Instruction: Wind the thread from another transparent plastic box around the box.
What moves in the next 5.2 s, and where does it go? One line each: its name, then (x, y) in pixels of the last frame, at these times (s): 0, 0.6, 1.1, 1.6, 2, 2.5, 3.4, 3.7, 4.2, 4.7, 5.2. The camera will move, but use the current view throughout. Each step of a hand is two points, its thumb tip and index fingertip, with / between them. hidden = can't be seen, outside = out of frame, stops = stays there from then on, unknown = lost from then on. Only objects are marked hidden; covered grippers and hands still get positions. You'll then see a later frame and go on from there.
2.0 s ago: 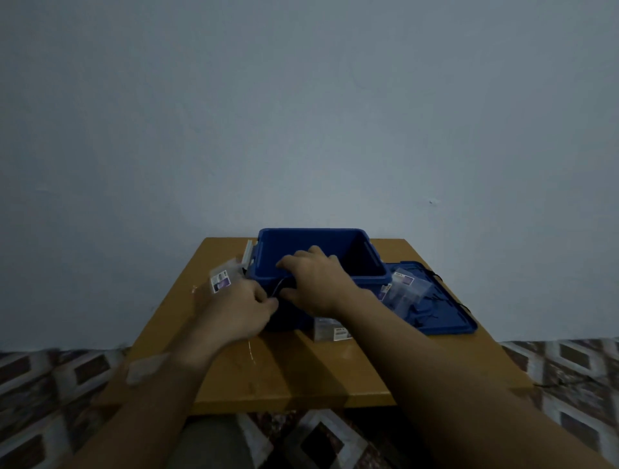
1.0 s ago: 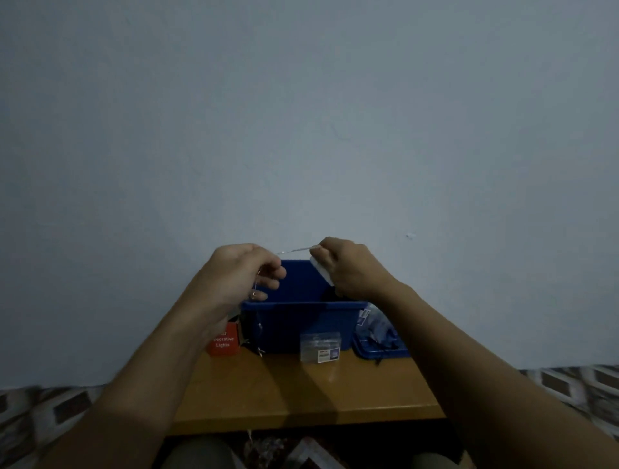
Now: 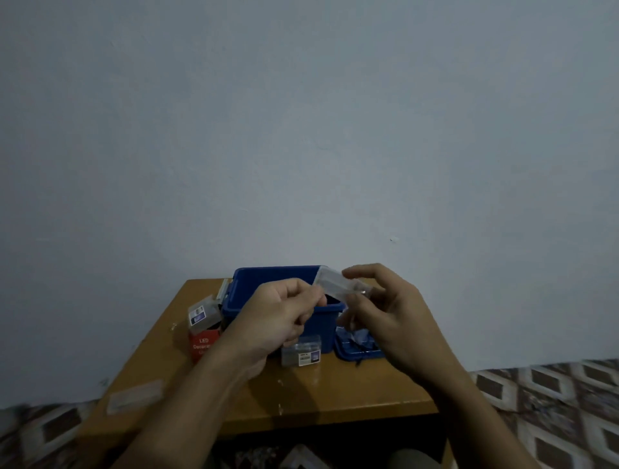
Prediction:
clear plastic battery box with wire: (338, 284) (377, 309) (395, 313) (400, 320) (383, 350) (389, 338) (393, 312) (395, 314) (396, 318) (399, 312) (402, 310)
left hand: (317, 288)/(324, 306) (365, 323)/(368, 325) (381, 329)/(386, 335) (377, 335)/(377, 350) (401, 323)/(383, 334) (395, 308)/(394, 330) (394, 322)/(395, 339) (392, 321)/(391, 337) (397, 329)/(395, 339) (397, 331)/(396, 331) (390, 339)/(390, 358)
right hand: (350, 293)/(344, 276) (401, 320)/(387, 299) (419, 326)/(401, 313) (431, 333)/(407, 316) (414, 349)/(396, 338) (398, 341)/(404, 329) (408, 331)/(414, 321) (412, 334)/(406, 311) (418, 333)/(410, 319) (421, 326)/(413, 308) (429, 325)/(414, 307)

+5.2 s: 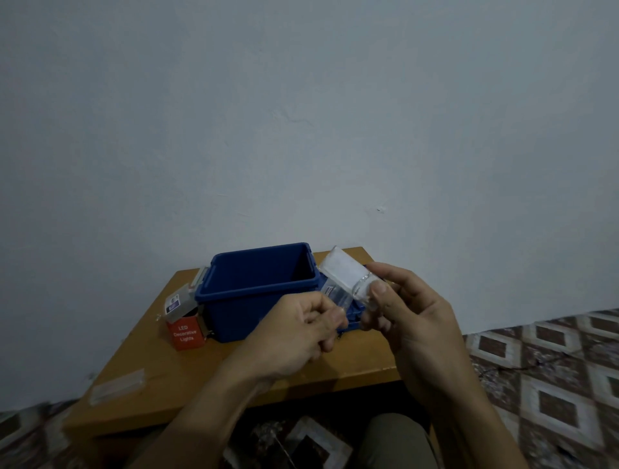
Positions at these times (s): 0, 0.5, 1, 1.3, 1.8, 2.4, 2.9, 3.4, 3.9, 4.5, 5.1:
clear plastic battery box with wire: (352, 277) (324, 331) (359, 275) (352, 276) (347, 279) (347, 279) (348, 276) (346, 277) (348, 275) (347, 276) (324, 335)
left hand: (342, 307)/(345, 326) (347, 278)/(326, 297) (358, 285)/(366, 297) (349, 288)/(346, 291) (340, 292)/(351, 288) (353, 291)/(359, 283) (349, 290)/(354, 310) (340, 285)/(341, 302) (342, 283)/(357, 295) (342, 289)/(353, 296) (321, 272)/(299, 283)
right hand: (376, 288)/(364, 272) (349, 323)/(342, 319) (373, 285)/(371, 277) (371, 285)/(368, 269) (368, 288)/(360, 274) (368, 286)/(359, 270) (373, 282)/(363, 265) (369, 284)/(359, 267) (369, 282)/(360, 265) (370, 282)/(363, 261) (351, 322)/(332, 314)

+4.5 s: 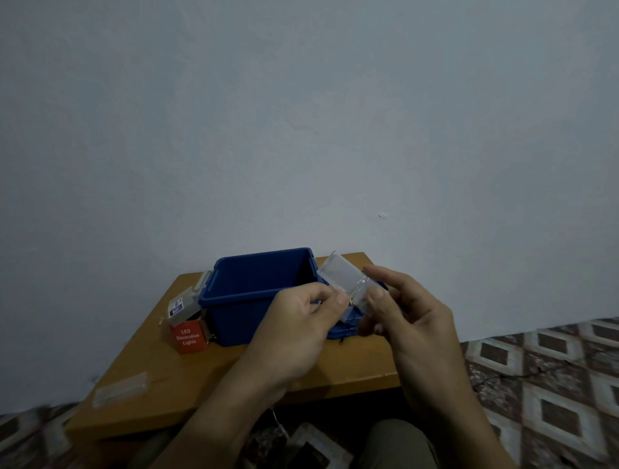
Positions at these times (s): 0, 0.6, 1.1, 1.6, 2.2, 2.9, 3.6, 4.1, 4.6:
clear plastic battery box with wire: (350, 281) (327, 339) (356, 294) (356, 279) (350, 283) (350, 285) (361, 276) (321, 334) (351, 287)
left hand: (345, 294)/(356, 301) (325, 277)/(303, 288) (351, 285)/(349, 303) (346, 301)/(351, 289) (335, 295)/(355, 289) (334, 301)/(352, 295) (326, 305)/(325, 328) (331, 279)/(316, 301) (336, 295)/(342, 294)
right hand: (373, 287)/(366, 267) (355, 326)/(336, 319) (369, 299)/(363, 284) (378, 288)/(371, 272) (369, 296)/(359, 273) (372, 294)/(359, 277) (387, 288)/(372, 275) (344, 328)/(333, 323) (363, 302)/(361, 288)

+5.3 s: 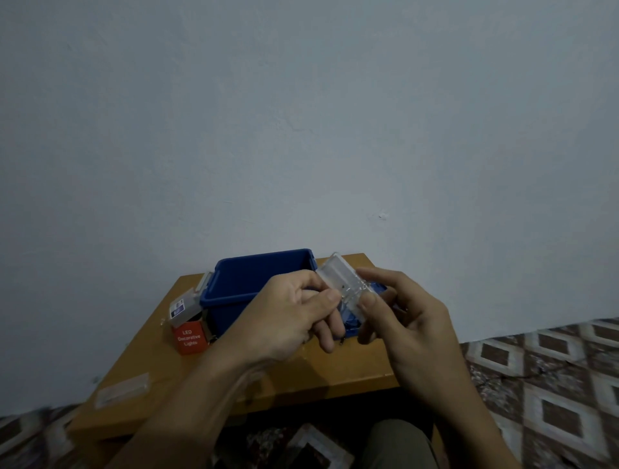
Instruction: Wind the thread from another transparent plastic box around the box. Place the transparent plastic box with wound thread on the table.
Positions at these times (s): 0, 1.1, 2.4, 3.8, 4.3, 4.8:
clear plastic battery box with wire: (344, 284) (283, 295) (140, 309) (161, 319) (251, 339) (266, 322)
small clear zip bag with label: (185, 307) (185, 307) hidden (158, 311) (233, 346) (263, 356)
left hand: (338, 290)/(344, 297) (276, 290)/(287, 282) (132, 294)/(141, 297) (150, 300)/(154, 287) (219, 352)/(217, 328) (244, 357)/(249, 333)
right hand: (366, 295)/(356, 275) (291, 306)/(271, 300) (141, 296)/(150, 311) (165, 316)/(167, 326) (255, 331)/(257, 343) (274, 319)/(273, 324)

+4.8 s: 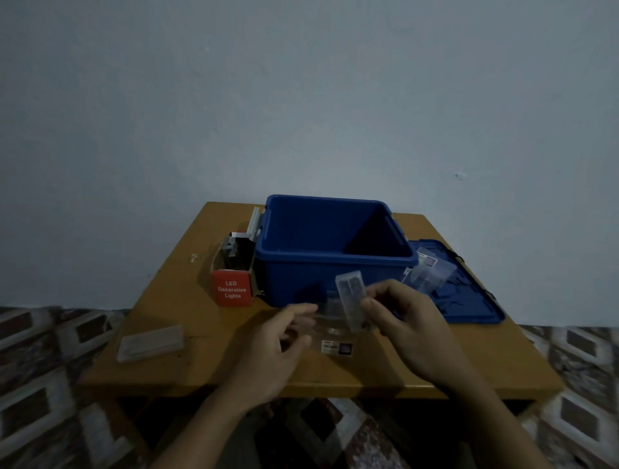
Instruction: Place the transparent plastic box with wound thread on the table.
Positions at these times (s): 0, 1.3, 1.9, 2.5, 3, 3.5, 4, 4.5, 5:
clear plastic battery box with wire: (353, 301) (312, 332) (320, 332) (317, 332) (317, 331) (318, 332) (322, 332) (316, 331) (297, 320)
small clear zip bag with label: (329, 334) (312, 332) (321, 331) (318, 331) (318, 330) (319, 331) (323, 331) (317, 330) (298, 320)
left hand: (308, 332)/(318, 304) (307, 336)/(314, 324) (299, 327)/(296, 305) (293, 319)/(302, 304) (295, 320)/(305, 304) (298, 313)/(310, 311) (314, 310)/(318, 313) (296, 312)/(308, 308) (271, 303)/(274, 298)
right hand: (366, 300)/(362, 305) (315, 327)/(313, 329) (356, 320)/(351, 326) (352, 325)/(342, 318) (344, 322)/(341, 323) (339, 319)/(342, 315) (339, 319)/(335, 323) (341, 316)/(339, 321) (322, 306)/(320, 315)

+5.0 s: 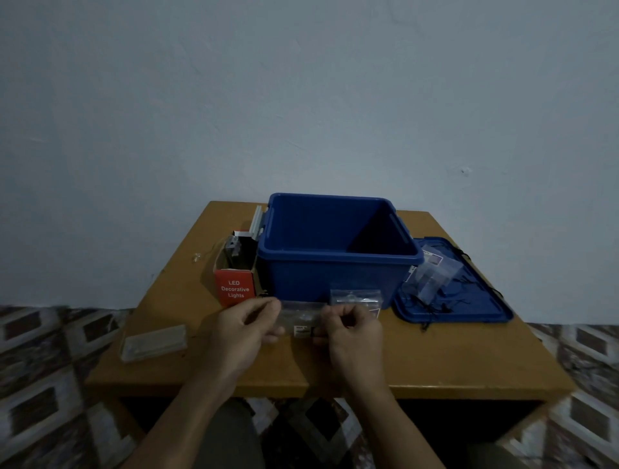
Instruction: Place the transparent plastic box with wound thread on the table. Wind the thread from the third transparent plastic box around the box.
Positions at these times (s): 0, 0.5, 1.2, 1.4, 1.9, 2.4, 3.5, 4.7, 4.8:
clear plastic battery box with wire: (301, 320) (303, 312) (308, 306) (309, 306) (306, 311) (306, 311) (306, 311) hidden hidden
clear plastic battery box with wire: (154, 343) (154, 343) (154, 343) (154, 343) (154, 343) (152, 345) (182, 305) outside (618, 375)
small clear zip bag with label: (302, 319) (303, 309) (308, 304) (309, 304) (306, 308) (306, 308) (306, 308) hidden hidden
left hand: (274, 302)/(277, 297) (278, 298)/(279, 301) (304, 308)/(313, 307) (305, 309)/(313, 309) (290, 315)/(301, 319) (111, 309)/(135, 296) (130, 299)/(128, 317) outside outside
right hand: (326, 305)/(324, 314) (334, 303)/(330, 310) (336, 311)/(329, 313) (335, 315)/(326, 312) (331, 323)/(322, 321) (177, 337)/(172, 307) (161, 325)/(167, 283) outside outside

